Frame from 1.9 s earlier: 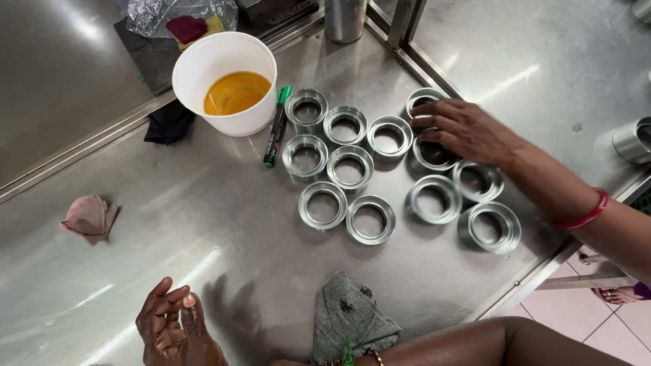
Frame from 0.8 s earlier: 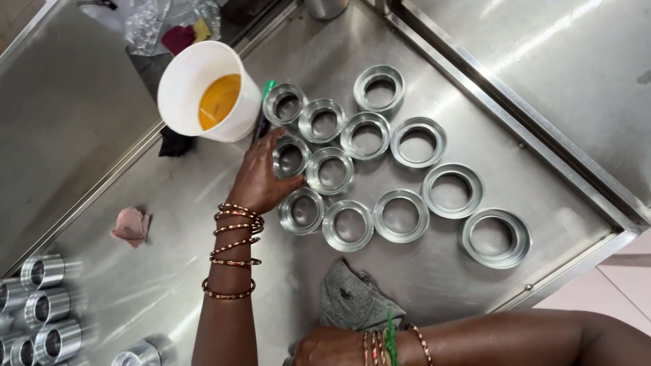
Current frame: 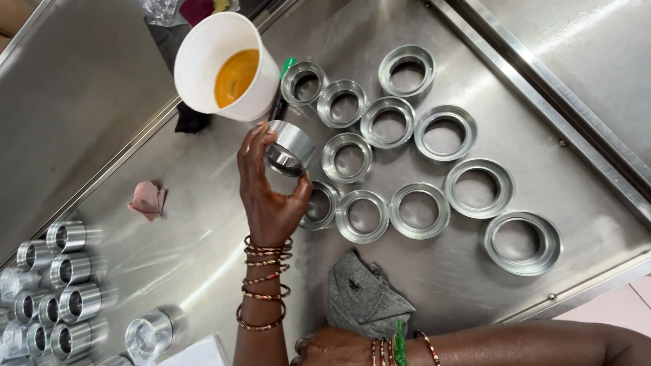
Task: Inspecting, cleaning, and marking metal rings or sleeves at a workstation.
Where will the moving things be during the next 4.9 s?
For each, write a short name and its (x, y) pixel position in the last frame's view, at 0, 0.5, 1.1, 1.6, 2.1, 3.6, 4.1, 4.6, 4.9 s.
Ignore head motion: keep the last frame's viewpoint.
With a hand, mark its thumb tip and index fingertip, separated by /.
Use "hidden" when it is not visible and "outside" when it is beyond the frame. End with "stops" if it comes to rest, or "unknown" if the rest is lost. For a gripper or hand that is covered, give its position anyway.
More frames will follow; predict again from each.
steel ring sleeve: (289, 148) (293, 165) (281, 170) (334, 210) (351, 217) (344, 186) (351, 192) (282, 197) (284, 209)
left hand: (303, 174)/(273, 132) (302, 188)/(283, 173) (300, 197)/(251, 168) (338, 256)/(301, 203) (342, 268)/(318, 207) (370, 216)/(328, 162) (360, 247)/(303, 183) (317, 225)/(254, 181) (302, 234)/(258, 196)

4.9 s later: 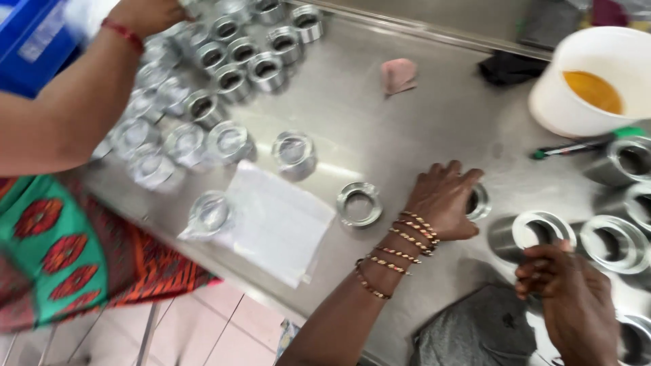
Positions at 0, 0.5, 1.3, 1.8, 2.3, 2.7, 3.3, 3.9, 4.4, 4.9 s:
steel ring sleeve: (472, 201) (469, 215) (464, 224) (466, 225) (455, 226) (455, 228) (440, 210) stops
steel ring sleeve: (358, 204) (358, 204) (358, 204) (358, 204) (358, 204) (358, 204) (352, 203) (383, 215) (365, 199) (289, 93)
small pink cloth: (399, 75) (399, 75) (392, 75) (466, 45) outside (566, 87) (599, 166) (374, 220) (487, 221) (568, 249)
left hand: (467, 231)/(475, 173) (458, 246)/(472, 192) (462, 259)/(477, 200) (462, 258)/(480, 207) (443, 261)/(467, 210) (441, 260)/(462, 211) (369, 235)/(366, 176) (385, 233)/(388, 195) (376, 221)/(370, 179) (408, 228)/(427, 166)
right hand: (568, 243)/(528, 260) (531, 247)/(513, 253) (396, 93)/(394, 80) (495, 24)/(485, 29) outside (568, 80)/(571, 82) (628, 165)/(596, 163) (398, 190)/(384, 184) (515, 224)/(485, 212) (598, 245)/(579, 227)

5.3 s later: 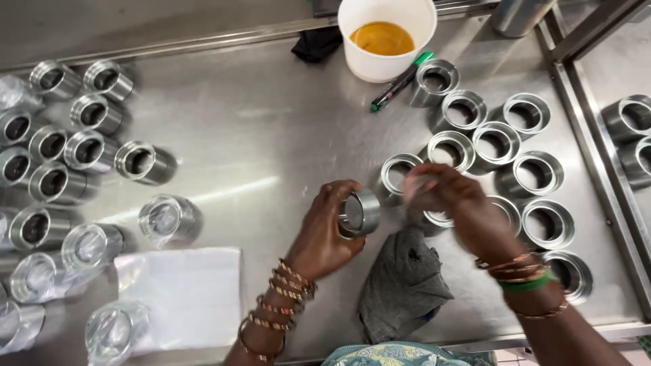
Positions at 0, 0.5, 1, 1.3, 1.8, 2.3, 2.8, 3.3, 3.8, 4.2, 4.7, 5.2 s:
steel ring sleeve: (358, 212) (376, 229) (300, 205) stops
steel ring sleeve: (401, 174) (401, 174) (407, 174) (408, 188) (420, 202) (337, 168) stops
steel ring sleeve: (437, 211) (437, 211) (437, 211) (437, 211) (441, 206) (445, 200) (422, 206) (410, 199) (375, 199) stops
steel ring sleeve: (451, 151) (451, 151) (451, 151) (451, 151) (451, 151) (451, 151) (451, 151) (451, 151) (461, 169) (468, 196) (382, 136) (382, 136)
steel ring sleeve: (495, 143) (495, 143) (495, 143) (495, 143) (495, 143) (495, 143) (495, 143) (495, 143) (495, 143) (495, 143) (495, 143) (474, 163)
small pink cloth: (419, 190) (365, 241) (517, 163) (440, 183) (403, 215) (514, 173) (411, 211) (488, 190) (507, 170) (447, 205) (578, 172) (548, 181)
left hand: (362, 241)/(351, 187) (371, 228)/(352, 197) (402, 203)/(390, 148) (396, 216)/(403, 168) (435, 225)/(414, 172) (447, 231)/(426, 176) (424, 218)/(416, 180) (406, 228)/(406, 180) (457, 198)/(448, 145) (459, 185)/(427, 161) (446, 179)/(445, 131) (479, 192)/(464, 132)
right hand: (428, 181)/(409, 173) (384, 201)/(359, 204) (535, 153)/(521, 147) (454, 174)/(442, 159) (433, 176)/(403, 175) (535, 155)/(518, 144) (429, 202)/(415, 184) (508, 182)/(485, 173) (526, 165)/(512, 145) (473, 174)/(443, 172) (606, 157)/(585, 145) (570, 169)/(558, 153)

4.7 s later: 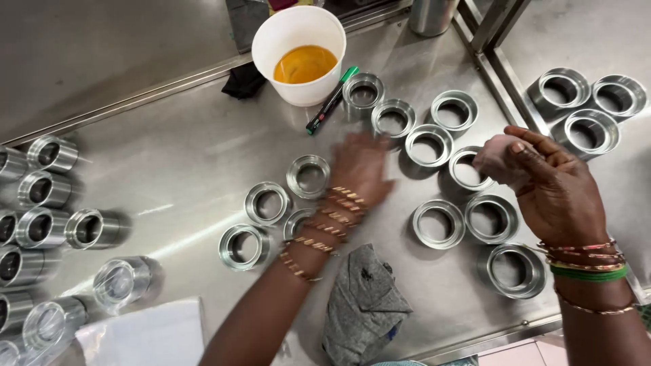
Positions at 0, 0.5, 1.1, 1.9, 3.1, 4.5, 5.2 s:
steel ring sleeve: (428, 146) (412, 165) (411, 180) (310, 188) stops
steel ring sleeve: (393, 119) (393, 119) (393, 119) (396, 118) (346, 162) stops
steel ring sleeve: (363, 91) (363, 91) (363, 91) (363, 91) (352, 91) (384, 130) (333, 115)
steel ring sleeve: (454, 111) (454, 111) (454, 111) (454, 111) (454, 111) (454, 111) (451, 148)
small pink cloth: (500, 160) (477, 172) (406, 189) (480, 170) (486, 155) (512, 146) (537, 148)
left hand: (392, 184)/(381, 138) (425, 191)/(401, 135) (412, 183)/(382, 150) (418, 128)/(382, 91) (381, 120)/(386, 83) (398, 150)/(401, 109) (453, 165)/(451, 137)
right hand: (520, 142)/(503, 132) (493, 158)/(482, 143) (436, 157)/(406, 158) (494, 154)/(484, 139) (503, 139)/(492, 130) (522, 129)/(506, 120) (469, 119)/(444, 114)

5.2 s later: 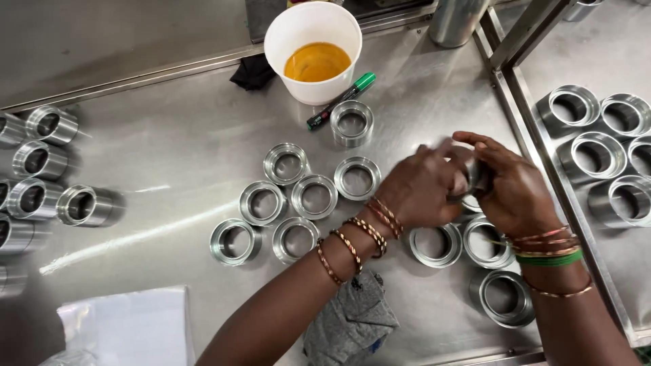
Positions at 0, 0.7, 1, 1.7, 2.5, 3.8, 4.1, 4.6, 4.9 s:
steel ring sleeve: (466, 173) (386, 121) stops
steel ring sleeve: (478, 193) (478, 193) (470, 186) (447, 185) (400, 155) stops
steel ring sleeve: (434, 242) (434, 242) (434, 242) (434, 242) (424, 236) (344, 222) stops
steel ring sleeve: (488, 242) (488, 242) (488, 242) (488, 242) (488, 242) (450, 229) (468, 241) (369, 190) (369, 190)
steel ring sleeve: (506, 298) (506, 298) (506, 298) (506, 298) (506, 298) (506, 298) (506, 298) (502, 294) (477, 232)
small pink cloth: (559, 184) (589, 189) (538, 193) (526, 201) (415, 252) (435, 243) (483, 239) (561, 231) (512, 235)
left hand: (466, 190)/(468, 161) (440, 193)/(478, 150) (450, 206)/(488, 172) (459, 217)/(472, 165) (427, 257)/(414, 216) (452, 251)/(435, 204) (461, 272)/(456, 210) (492, 317)/(519, 283) (474, 253)/(508, 245)
right hand: (489, 145)/(462, 135) (613, 178)/(604, 161) (555, 181)/(545, 164) (548, 187)/(522, 177) (438, 207)/(410, 195) (469, 201)/(439, 196) (492, 212)/(462, 207) (577, 217)/(562, 202) (499, 225)/(474, 211)

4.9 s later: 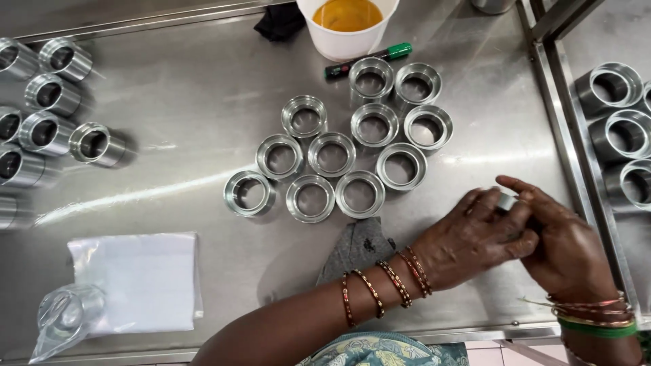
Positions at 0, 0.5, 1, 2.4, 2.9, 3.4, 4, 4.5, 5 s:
steel ring sleeve: (506, 207) (485, 213) (436, 215) (379, 219) stops
small pink cloth: (541, 213) (469, 214) (489, 87) (454, 33) stops
black and green marker: (368, 61) (368, 61) (368, 61) (437, 67) (365, 202) (360, 155) (269, 130) (306, 142) (323, 151)
green marker cap: (399, 50) (399, 50) (399, 50) hidden (364, 203) (296, 246) (267, 234) (258, 235) (249, 233)
left hand: (499, 228)/(540, 220) (489, 248)/(489, 188) (435, 240)/(446, 196) (235, 251)/(210, 238) (344, 254)/(334, 206) (302, 270)/(287, 279) (246, 230)/(240, 253) (242, 226)/(238, 246) (241, 219)/(235, 242)
right hand: (529, 202)/(503, 188) (520, 203)/(494, 194) (499, 76)/(501, 58) (447, 84)/(458, 70) (363, 207)/(350, 197) (378, 130)/(370, 156) (265, 122)/(275, 140) (309, 125)/(317, 152) (328, 137)/(333, 160)

